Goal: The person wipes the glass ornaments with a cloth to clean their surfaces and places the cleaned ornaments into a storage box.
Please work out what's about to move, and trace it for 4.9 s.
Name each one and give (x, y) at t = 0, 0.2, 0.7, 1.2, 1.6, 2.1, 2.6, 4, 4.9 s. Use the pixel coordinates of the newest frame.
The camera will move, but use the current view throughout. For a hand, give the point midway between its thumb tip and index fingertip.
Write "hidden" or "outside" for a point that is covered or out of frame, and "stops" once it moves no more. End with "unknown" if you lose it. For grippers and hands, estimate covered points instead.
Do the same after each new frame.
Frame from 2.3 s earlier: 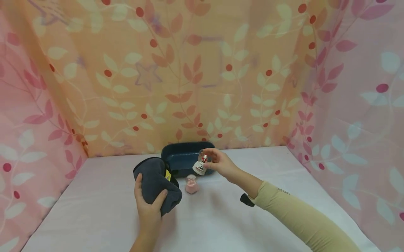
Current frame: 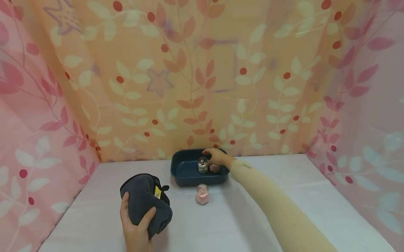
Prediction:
snow globe with pink faceted base: (202, 195) (202, 195) (202, 195) (202, 195) (202, 195) (202, 195) (202, 195) (203, 193) (212, 184)
right hand: (204, 159) (208, 156) (215, 157) (218, 162) (218, 166) (213, 178) (203, 193) (201, 198) (207, 190)

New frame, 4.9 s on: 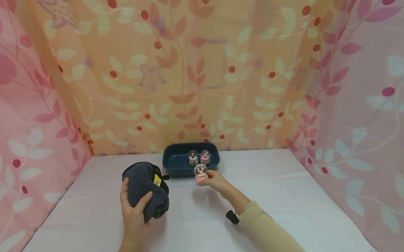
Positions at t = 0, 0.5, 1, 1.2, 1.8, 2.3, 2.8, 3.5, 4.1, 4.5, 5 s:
dark gray cleaning cloth: (145, 188) (152, 186) (161, 185) (165, 186) (174, 184) (175, 181) (175, 182) (174, 182) (181, 190) (180, 193) (175, 188)
snow globe with pink faceted base: (201, 174) (207, 174) (201, 177) (197, 179) (192, 185) (192, 181) (193, 183) (193, 181) (194, 193) (194, 196) (194, 187)
left hand: (137, 184) (145, 182) (154, 181) (159, 182) (172, 179) (174, 179) (174, 182) (171, 177) (182, 178) (178, 176) (169, 174)
right hand: (197, 180) (204, 180) (199, 181) (197, 183) (187, 186) (189, 179) (191, 183) (192, 183) (190, 197) (189, 201) (194, 189)

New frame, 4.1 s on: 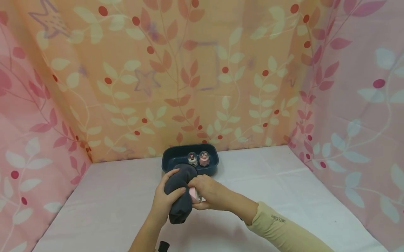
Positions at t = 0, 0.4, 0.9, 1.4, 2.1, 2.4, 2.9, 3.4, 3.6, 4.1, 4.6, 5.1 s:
dark gray cleaning cloth: (180, 192) (179, 194) (174, 190) (175, 184) (177, 185) (175, 190) (172, 184) (177, 183) (177, 183) (169, 183) (177, 185) (170, 183)
snow globe with pink faceted base: (193, 193) (192, 197) (192, 187) (194, 179) (192, 178) (193, 176) (196, 175) (193, 180) (193, 177) (194, 178) (193, 176) (199, 175)
left hand: (180, 179) (176, 178) (167, 176) (175, 180) (175, 179) (173, 180) (171, 179) (176, 177) (173, 176) (165, 176) (174, 176) (164, 174)
right hand: (188, 198) (188, 202) (192, 189) (192, 179) (192, 179) (194, 178) (196, 176) (189, 181) (189, 179) (193, 174) (188, 179) (195, 171)

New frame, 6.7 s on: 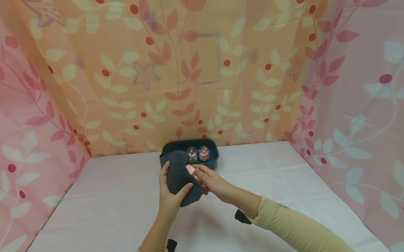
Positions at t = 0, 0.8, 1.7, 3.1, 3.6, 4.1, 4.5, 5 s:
dark gray cleaning cloth: (179, 178) (177, 178) (171, 180) (174, 180) (171, 181) (176, 181) (177, 181) (171, 182)
left hand: (178, 173) (174, 172) (168, 174) (172, 175) (169, 174) (174, 174) (175, 175) (168, 175)
right hand: (190, 171) (188, 175) (195, 181) (189, 178) (194, 179) (191, 182) (190, 178) (194, 177)

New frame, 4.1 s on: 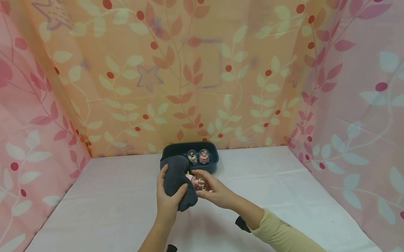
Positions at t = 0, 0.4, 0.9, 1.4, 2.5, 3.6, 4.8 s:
right hand: (192, 183) (191, 179) (195, 179) (192, 185) (196, 180) (191, 183) (198, 178)

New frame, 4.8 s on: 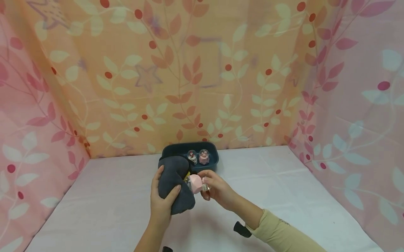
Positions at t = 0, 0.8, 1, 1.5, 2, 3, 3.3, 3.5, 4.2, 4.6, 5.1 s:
dark gray cleaning cloth: (174, 184) (184, 187) (182, 188) (182, 188) (176, 187) (180, 186) (178, 187) (178, 186) stops
left hand: (171, 177) (182, 180) (179, 180) (181, 181) (174, 177) (176, 178) (173, 178) (173, 178) (173, 179) (178, 177) (173, 177)
right hand: (198, 179) (202, 185) (200, 184) (198, 185) (196, 185) (194, 177) (194, 178) (197, 173) stops

